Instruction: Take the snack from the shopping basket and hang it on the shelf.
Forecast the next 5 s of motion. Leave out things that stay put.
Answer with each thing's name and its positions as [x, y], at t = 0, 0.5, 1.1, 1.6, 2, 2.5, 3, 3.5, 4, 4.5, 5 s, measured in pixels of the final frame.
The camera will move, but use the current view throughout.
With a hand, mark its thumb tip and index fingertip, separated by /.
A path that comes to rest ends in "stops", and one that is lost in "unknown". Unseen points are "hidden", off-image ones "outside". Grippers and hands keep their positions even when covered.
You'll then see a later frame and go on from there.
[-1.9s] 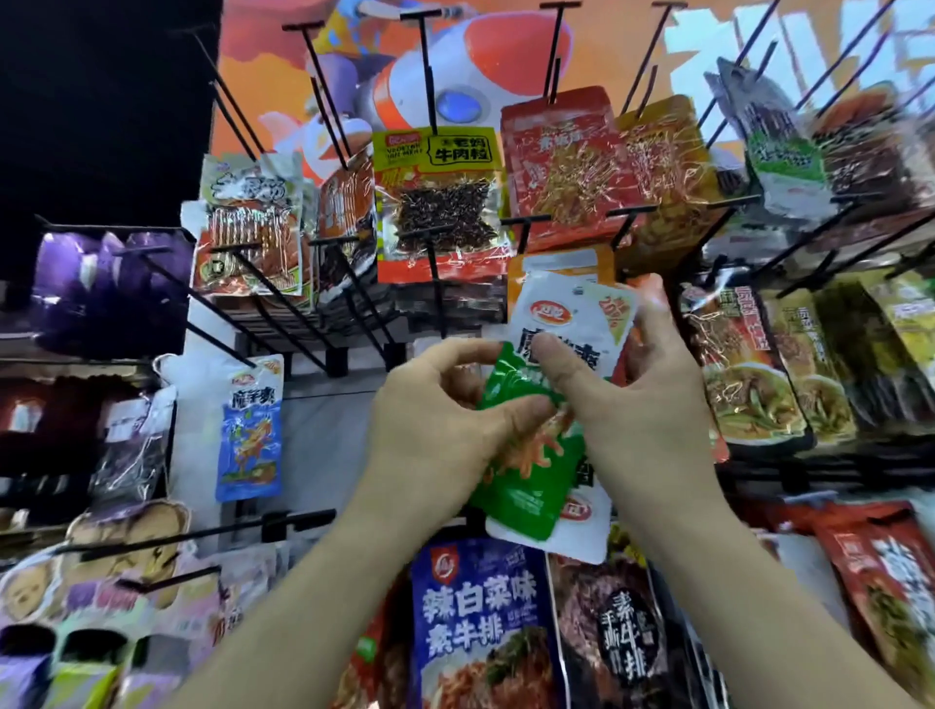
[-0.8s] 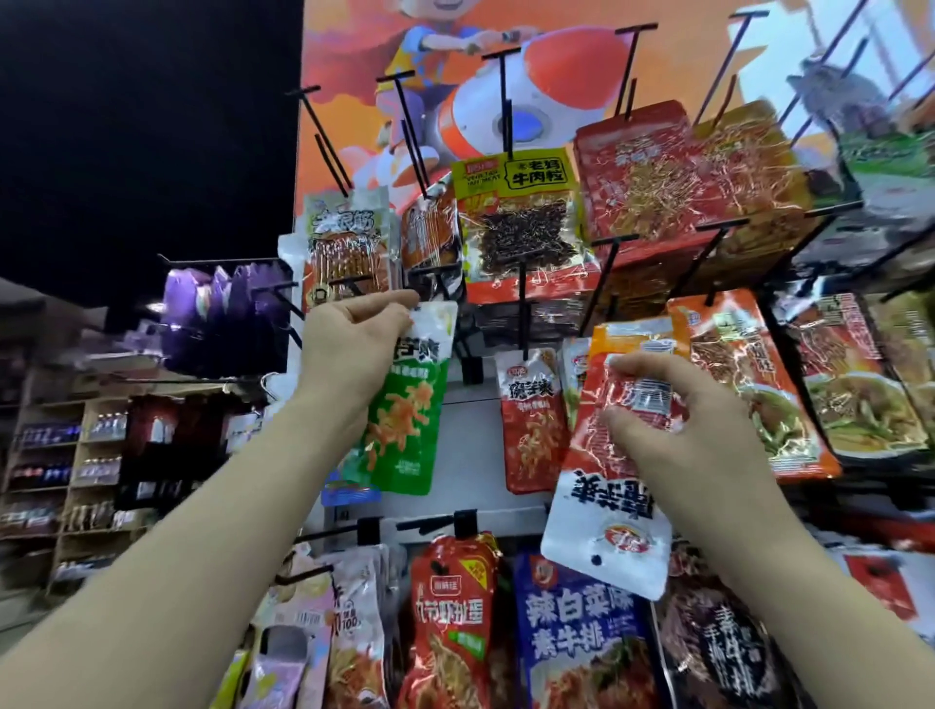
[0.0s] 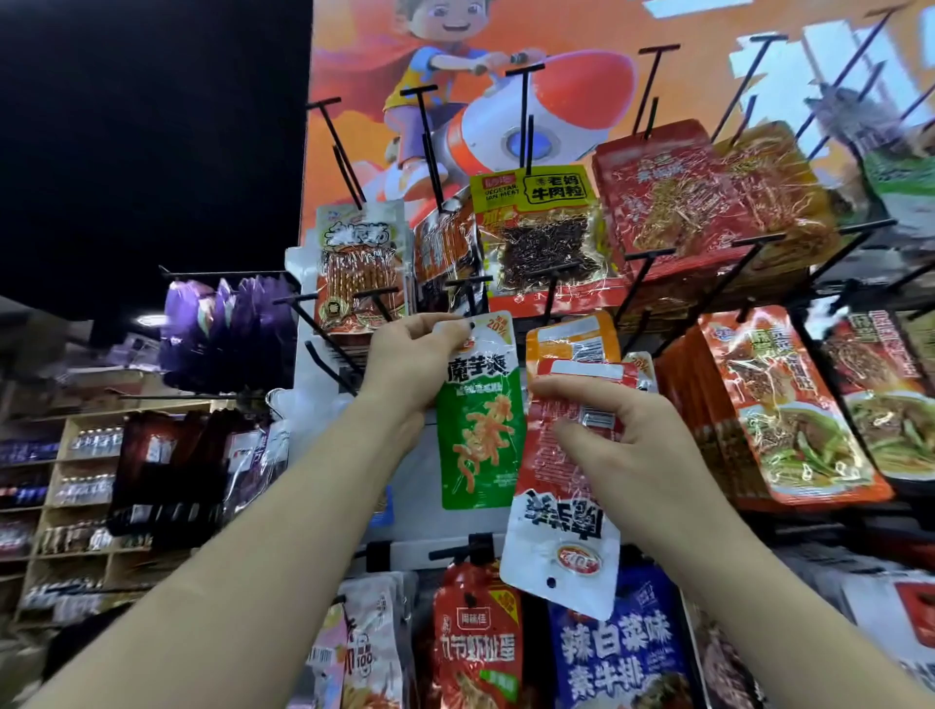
green konjac snack packet: [479, 412] [461, 416] [460, 434] [477, 448] [479, 461] stops
orange konjac snack packet: [573, 341] [544, 339] [543, 327] [603, 384] [614, 369] [592, 403] [649, 400] [607, 393] [508, 468] [373, 428] [386, 419]
red konjac snack packet: [573, 482] [538, 472] [559, 444] [561, 447] [559, 446] [451, 357] [434, 460] [464, 431] [511, 640] [470, 510] [475, 450]
left hand: [470, 325]/[471, 328] [460, 309]/[470, 316] [467, 337]/[478, 337] [471, 387]/[482, 366] [512, 382]/[503, 385] [445, 400]/[435, 368] [387, 454]/[436, 429] [460, 412]/[471, 392] [485, 462]/[477, 464] [353, 321]/[351, 329] [391, 315]/[386, 329]
right hand: [558, 415]/[524, 381] [519, 412]/[511, 354] [528, 398]/[511, 350] [530, 409]/[554, 332] [538, 402]/[577, 359] [602, 383]/[668, 279] [669, 387]/[662, 342] [618, 422]/[618, 468] [503, 488]/[488, 463] [429, 404]/[435, 431] [409, 353]/[432, 391]

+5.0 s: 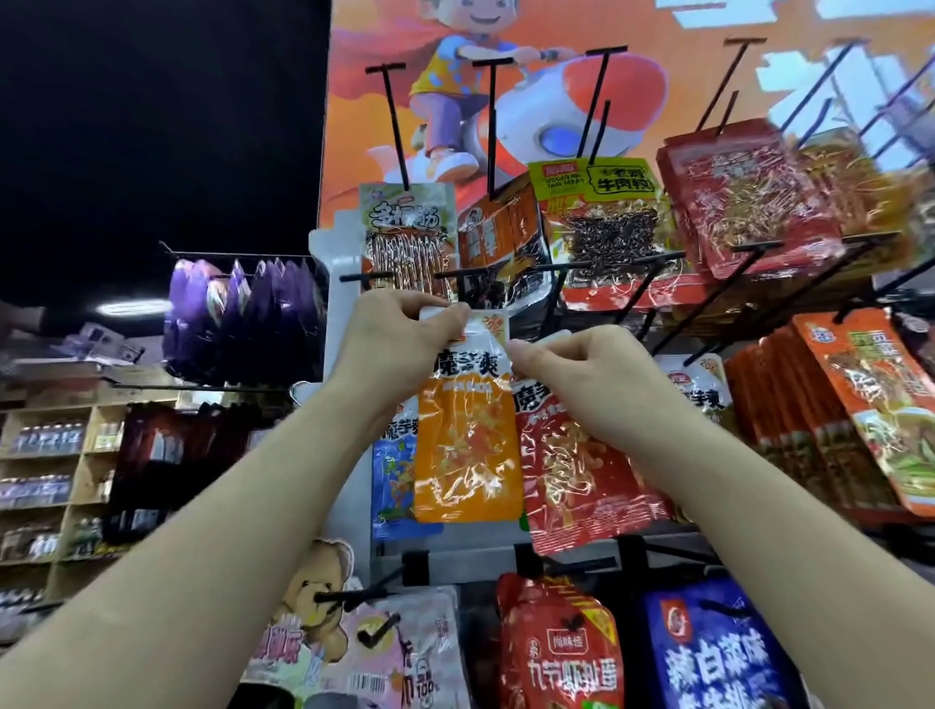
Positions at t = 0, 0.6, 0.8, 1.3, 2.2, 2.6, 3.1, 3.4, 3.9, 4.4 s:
orange konjac snack packet: [467, 417] [491, 436] [461, 451] [473, 462] [469, 431] stops
red konjac snack packet: [577, 453] [573, 474] [552, 462] [597, 458] [644, 467] [677, 409] [665, 428] [630, 441] stops
left hand: [472, 301]/[466, 316] [479, 382]/[456, 331] [465, 412]/[467, 361] [469, 438]/[458, 370] [652, 355]/[648, 377] [659, 295]/[660, 300] [638, 402]/[614, 333] [614, 417]/[605, 360] [609, 409]/[616, 403] outside
right hand: [506, 342]/[517, 386] [489, 366]/[505, 400] [557, 404]/[529, 403] [586, 416]/[599, 382] [648, 372]/[641, 389] [676, 310]/[677, 342] [658, 332]/[680, 375] [665, 397]/[674, 372] [697, 405]/[703, 415] outside

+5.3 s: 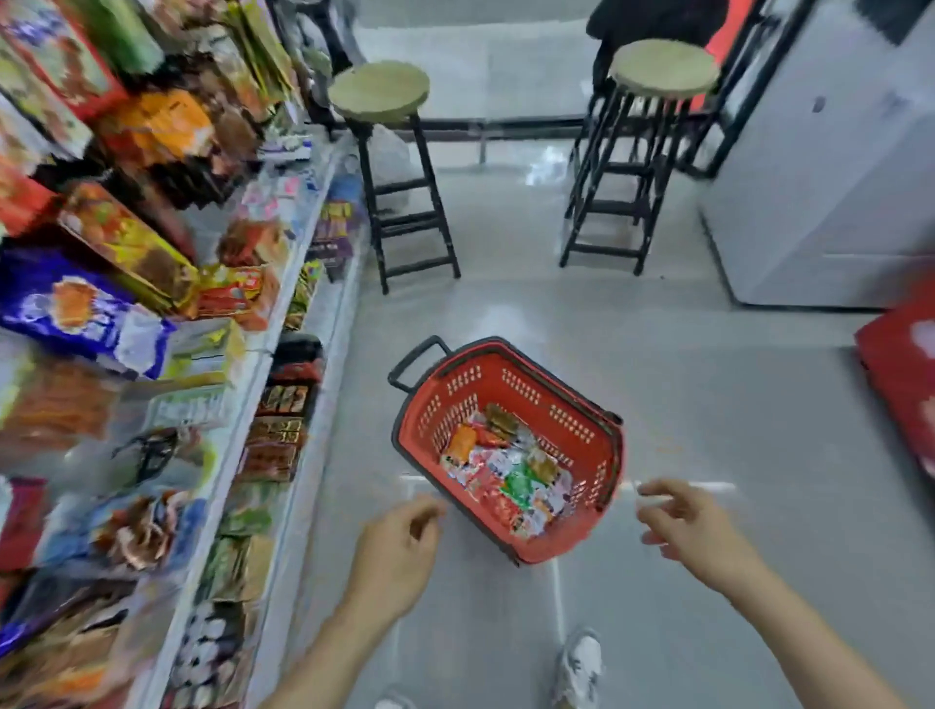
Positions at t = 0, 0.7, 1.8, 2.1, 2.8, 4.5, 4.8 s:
gold konjac snack packet: hidden hidden [528, 433] [521, 429] [484, 422] hidden hidden
orange konjac snack packet: hidden hidden [490, 440] [475, 420] [510, 434] hidden hidden
red konjac snack packet: hidden hidden [501, 429] [486, 408] [530, 442] hidden hidden
left hand: [434, 526]/[456, 517] [487, 439]/[489, 440] [487, 424]/[490, 407] [473, 409]/[474, 405] [511, 453]/[509, 457] unknown
right hand: [643, 513]/[634, 507] [521, 455]/[521, 429] [544, 433]/[537, 425] [537, 420]/[527, 425] [508, 439]/[507, 432] unknown

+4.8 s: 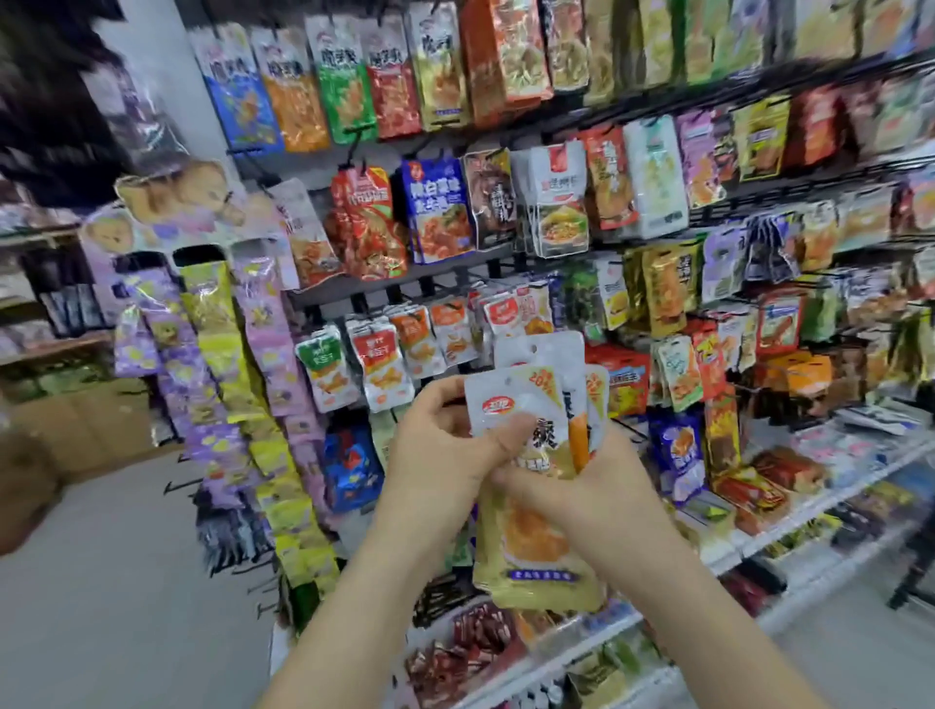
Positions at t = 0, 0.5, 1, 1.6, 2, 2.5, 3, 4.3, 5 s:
gold konjac snack packet: [529, 485] [360, 369] [392, 176] [442, 114] [467, 107] [457, 39] [452, 50] [467, 52] [440, 67]
gold konjac snack packet: [548, 358] [357, 275] [409, 205] [457, 140] [497, 107] [539, 54] [512, 71] [519, 24] [530, 56]
orange konjac snack packet: [587, 424] [366, 300] [427, 187] [481, 86] [514, 28] outside hidden hidden hidden
red konjac snack packet: hidden [389, 303] [404, 237] hidden hidden hidden hidden hidden hidden
left hand: [543, 414]/[498, 381] [331, 296]/[324, 284] [371, 105]/[355, 85] [429, 23]/[417, 32] [446, 7]/[454, 27] outside outside outside [441, 12]/outside
right hand: [492, 465]/[498, 401] [358, 300]/[392, 214] [373, 133]/[380, 96] [442, 71]/[445, 74] [498, 39]/[485, 69] outside/[539, 7] outside/[495, 16] outside outside/[504, 2]

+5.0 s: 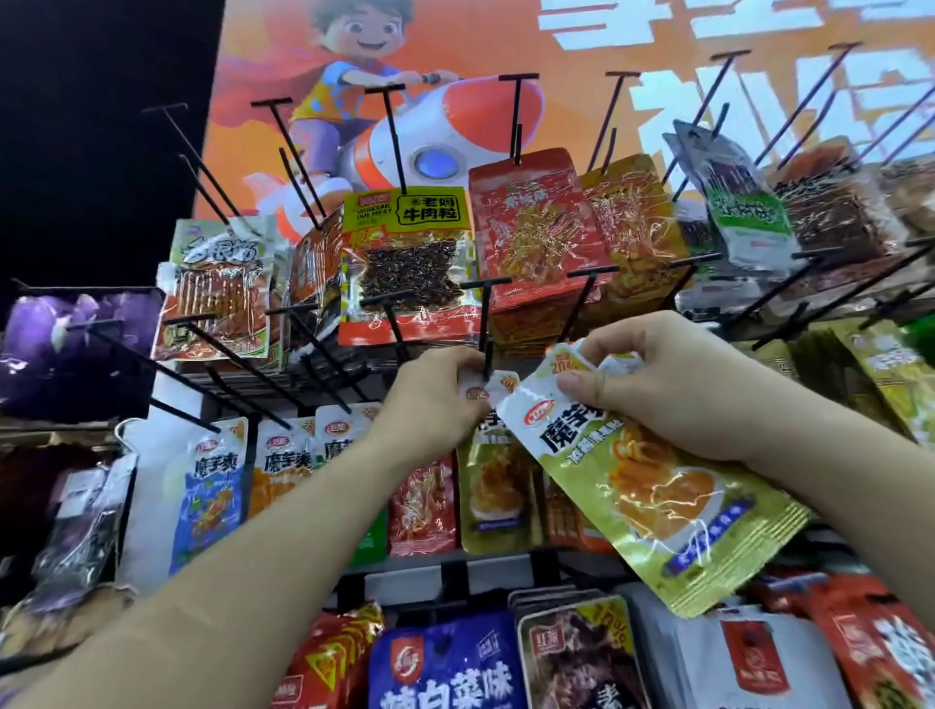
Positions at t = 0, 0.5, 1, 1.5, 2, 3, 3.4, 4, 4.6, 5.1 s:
gold konjac snack packet: [643, 475] [599, 480] [481, 456] [482, 429] [493, 445] [469, 471] stops
orange konjac snack packet: hidden [599, 352] [588, 469] [586, 451] [605, 455] [591, 470] [456, 465] [490, 549] [525, 496] [487, 518]
red konjac snack packet: hidden hidden [633, 365] [617, 343] [638, 341] [640, 391] [591, 482] [538, 398] [291, 430] [391, 440]
left hand: [493, 393]/[492, 363] [483, 363]/[492, 392] [478, 373]/[475, 370] [497, 328]/[493, 319] [500, 335]/[496, 328] [482, 367]/[480, 383] [442, 403]/[432, 388] [489, 492]/[503, 442] [287, 322]/[295, 307] [398, 330]/[390, 336]
right hand: [547, 367]/[574, 388] [571, 371]/[574, 396] [538, 394]/[552, 397] [536, 386]/[535, 368] [557, 386]/[553, 368] [575, 392]/[593, 323] [603, 379]/[603, 321] [494, 424]/[467, 454] [514, 361]/[492, 345] [400, 354]/[408, 395]

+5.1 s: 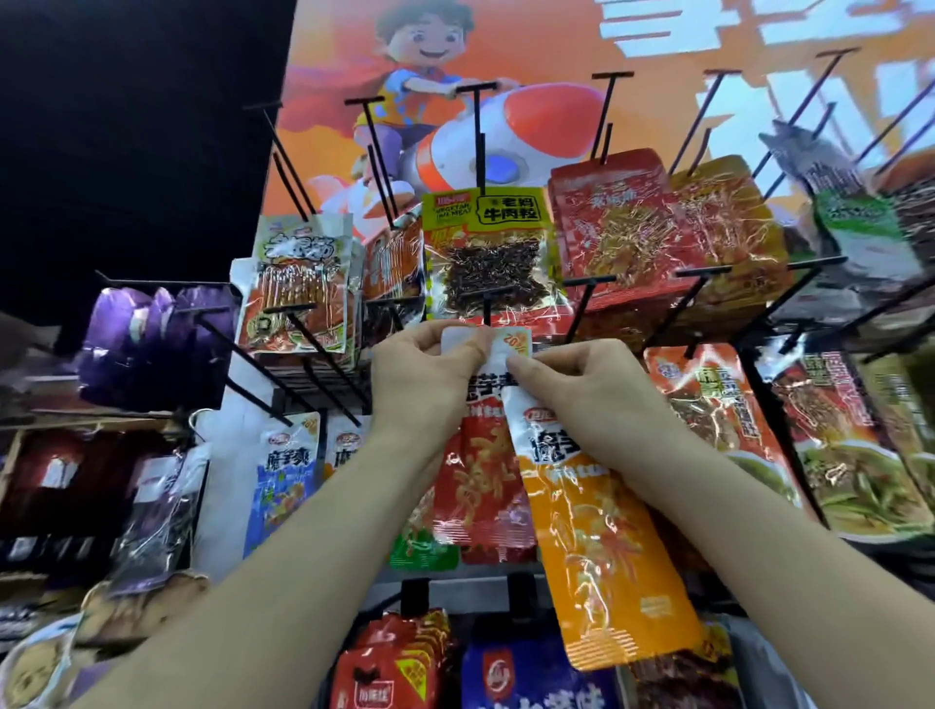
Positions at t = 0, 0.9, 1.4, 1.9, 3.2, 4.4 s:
orange konjac snack packet: [596, 526] [600, 500] [584, 518] [588, 509] [252, 483] [295, 488]
red konjac snack packet: [485, 439] [495, 442] [487, 472] [495, 481] [465, 509] [465, 509]
left hand: [493, 326]/[486, 332] [492, 331]/[486, 347] [493, 425]/[477, 384] [490, 426]/[472, 392] [278, 365]/[274, 372] [318, 444]/[303, 382]
right hand: [504, 350]/[505, 393] [509, 355]/[527, 387] [515, 380]/[555, 416] [541, 333]/[547, 379] [391, 407]/[360, 389] [350, 413]/[333, 395]

